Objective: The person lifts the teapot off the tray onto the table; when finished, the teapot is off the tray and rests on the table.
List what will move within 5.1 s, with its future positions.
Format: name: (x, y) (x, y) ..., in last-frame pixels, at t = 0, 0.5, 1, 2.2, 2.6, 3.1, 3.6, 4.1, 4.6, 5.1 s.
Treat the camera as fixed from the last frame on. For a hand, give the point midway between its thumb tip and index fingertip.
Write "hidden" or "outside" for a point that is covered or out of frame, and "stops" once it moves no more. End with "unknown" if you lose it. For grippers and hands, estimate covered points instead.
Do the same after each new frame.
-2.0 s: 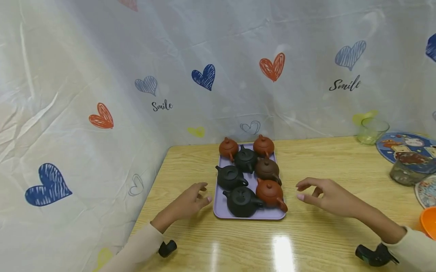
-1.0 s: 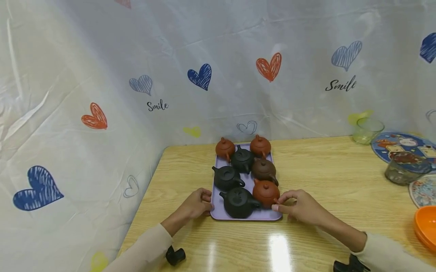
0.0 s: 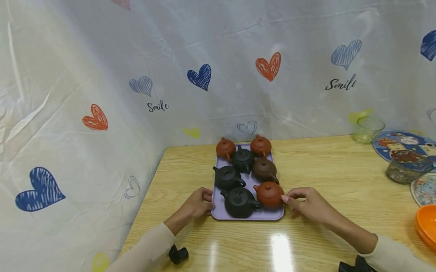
red clay teapot: (270, 194) (278, 189) (279, 177) (287, 163) (291, 151) (291, 145) (288, 145) (286, 143) stops
right hand: (280, 201) (291, 195) (292, 181) (300, 161) (303, 151) (302, 144) (298, 144) (296, 142) (295, 139) (299, 137)

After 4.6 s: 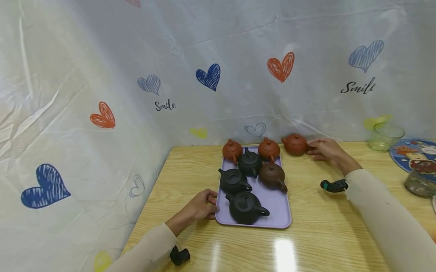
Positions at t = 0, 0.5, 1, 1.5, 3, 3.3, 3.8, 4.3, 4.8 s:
brown clay teapot: (272, 175) (272, 175) (272, 175) (272, 175) (273, 178) (274, 180) (278, 174) (285, 169) (288, 165)
right hand: (305, 143) (310, 141) (317, 144) (295, 168) (282, 185) (284, 184) (289, 177) (297, 171) (301, 168)

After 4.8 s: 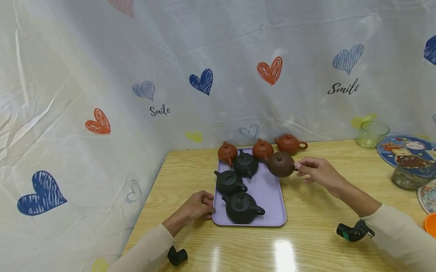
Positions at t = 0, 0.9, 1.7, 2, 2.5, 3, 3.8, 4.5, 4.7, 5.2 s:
brown clay teapot: (281, 164) (289, 160) stops
right hand: (293, 166) (302, 160) (303, 161) (304, 163) (308, 153) (299, 153) (261, 200) (255, 212) stops

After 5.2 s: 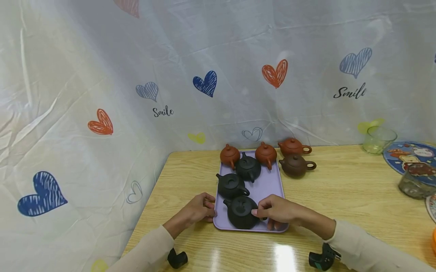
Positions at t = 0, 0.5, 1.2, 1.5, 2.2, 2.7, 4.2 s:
large black teapot: (243, 212) (244, 210) (255, 203) (260, 199) (273, 194) (285, 191) (302, 190)
right hand: (257, 216) (260, 214) (273, 207) (279, 203) (294, 199) (307, 195) (320, 191)

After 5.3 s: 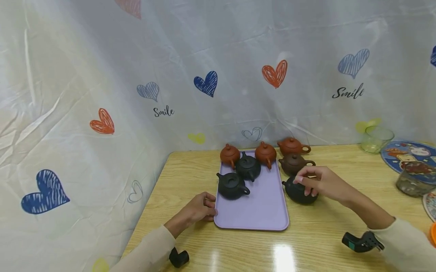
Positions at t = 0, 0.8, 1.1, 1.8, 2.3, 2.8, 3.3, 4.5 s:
black teapot with flat lid: (232, 185) (232, 185) (231, 186) (231, 188) (234, 191) (252, 198) (275, 212) (308, 220)
right hand: (296, 181) (246, 192) (240, 192) (240, 192) (245, 195) (268, 202) (295, 215) (330, 222)

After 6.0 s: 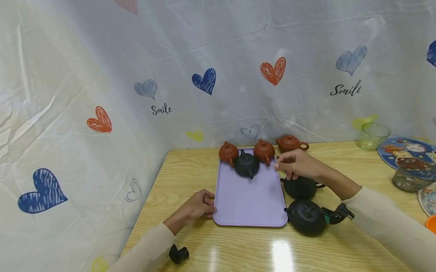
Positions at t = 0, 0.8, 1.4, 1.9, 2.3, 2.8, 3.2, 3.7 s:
small black teapot: (247, 165) (247, 165) (246, 165) (246, 164) (248, 165) (253, 164) (273, 161) (303, 146)
right hand: (274, 169) (248, 172) (246, 176) (247, 173) (251, 169) (264, 166) (287, 160) (319, 146)

